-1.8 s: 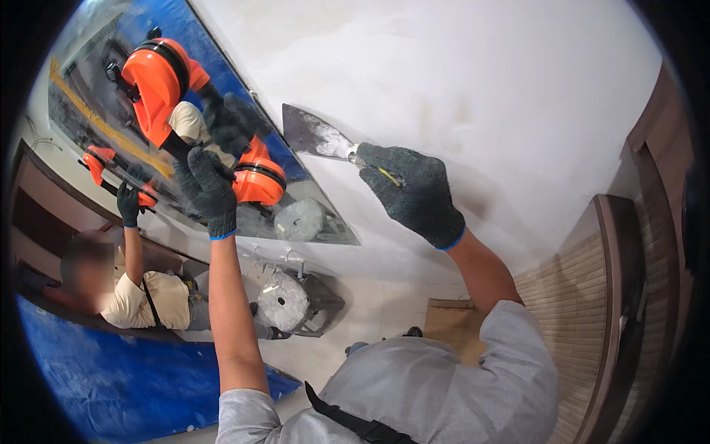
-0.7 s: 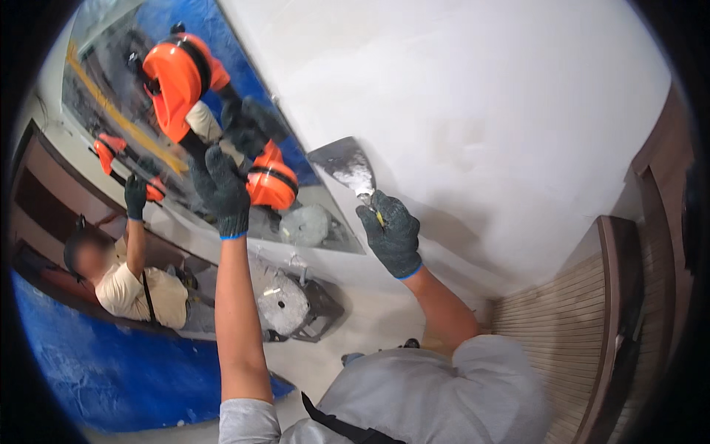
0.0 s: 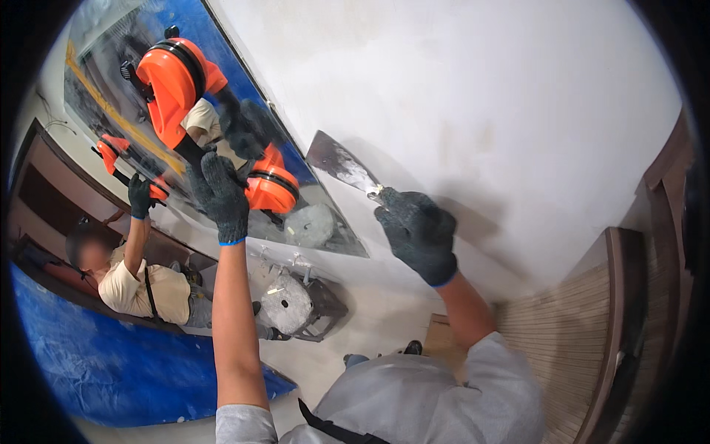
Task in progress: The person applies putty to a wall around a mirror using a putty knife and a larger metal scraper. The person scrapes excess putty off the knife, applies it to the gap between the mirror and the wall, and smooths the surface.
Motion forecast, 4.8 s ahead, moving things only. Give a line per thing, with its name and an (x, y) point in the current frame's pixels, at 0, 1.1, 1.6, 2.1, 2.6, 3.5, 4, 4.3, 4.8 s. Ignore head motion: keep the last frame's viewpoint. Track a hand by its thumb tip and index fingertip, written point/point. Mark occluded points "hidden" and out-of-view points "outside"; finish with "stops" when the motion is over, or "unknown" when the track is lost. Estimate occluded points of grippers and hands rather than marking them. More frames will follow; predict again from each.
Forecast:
metal putty knife with yellow-black handle: (359, 179) (351, 162) (361, 185) (362, 188) (362, 175) (365, 182) (373, 177) (366, 172) (355, 158)
right hand: (380, 211)/(385, 193) (378, 194)/(378, 172) (373, 217)/(378, 201) (375, 225)/(378, 204) (385, 217)/(387, 189) (396, 218)/(397, 202) (403, 211)/(408, 197) (394, 197)/(393, 185) (384, 193)/(380, 178)

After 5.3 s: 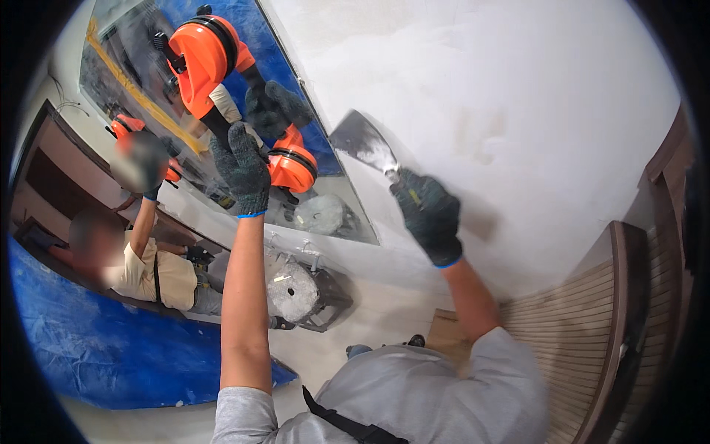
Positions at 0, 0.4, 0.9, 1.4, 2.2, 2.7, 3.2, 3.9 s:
metal putty knife with yellow-black handle: (379, 157) (381, 164) (397, 143) (397, 145) (400, 143) (399, 138) stops
left hand: (231, 129)/(240, 130) (236, 133)/(233, 131) (252, 124)/(251, 128) (252, 124)/(251, 124) (126, 290)/(138, 288) (133, 293)/(138, 297) (125, 312)/(126, 325) (125, 293)/(128, 303)
right hand: (394, 191)/(398, 176) (392, 196)/(395, 185) (426, 180)/(433, 166) (422, 183)/(432, 163) (421, 179)/(432, 157) (422, 176)/(429, 153) stops

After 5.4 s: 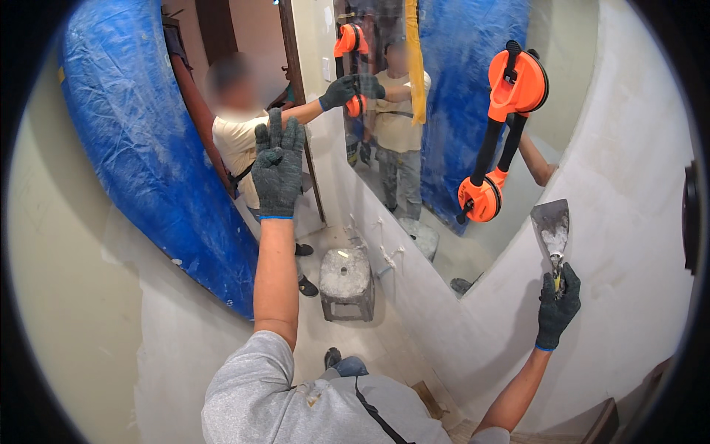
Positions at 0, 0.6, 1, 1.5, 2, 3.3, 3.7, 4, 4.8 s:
left hand: (277, 153)/(263, 119) (235, 156)/(271, 118) (221, 169)/(266, 125) (231, 168)/(267, 150) (290, 155)/(269, 124) (427, 224)/(418, 219) (472, 220)/(466, 215) (499, 190)/(494, 185) (242, 149)/(248, 157)

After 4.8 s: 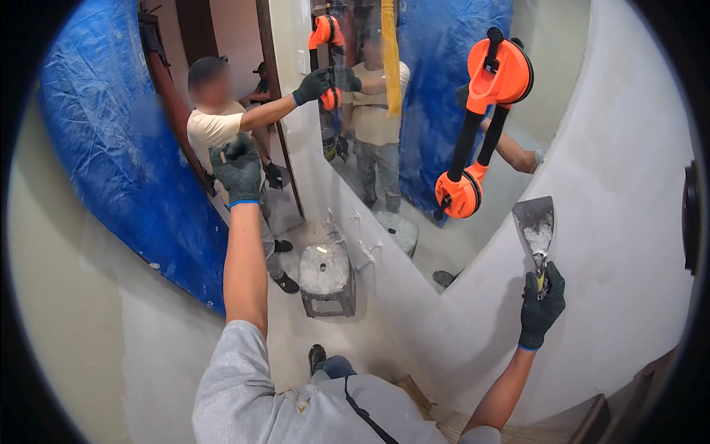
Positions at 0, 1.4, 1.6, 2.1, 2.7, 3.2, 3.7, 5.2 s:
metal putty knife with yellow-black handle: (538, 243) (540, 243) (540, 243) (533, 241) (534, 242) (548, 228) (529, 245) (527, 279)
left hand: (213, 148)/(219, 155) (295, 152)/(321, 150) (394, 209)/(401, 195) (479, 133)/(463, 113) (480, 116)/(468, 106) (477, 112)/(471, 112) (474, 113)/(469, 115) (469, 110)/(462, 106)
right hand: (531, 278)/(547, 267) (536, 275)/(551, 264) (531, 278)/(547, 267) (526, 276)/(546, 265) (531, 274)/(546, 262) (553, 257)/(564, 245) (520, 270)/(537, 263) (515, 301)/(525, 297)

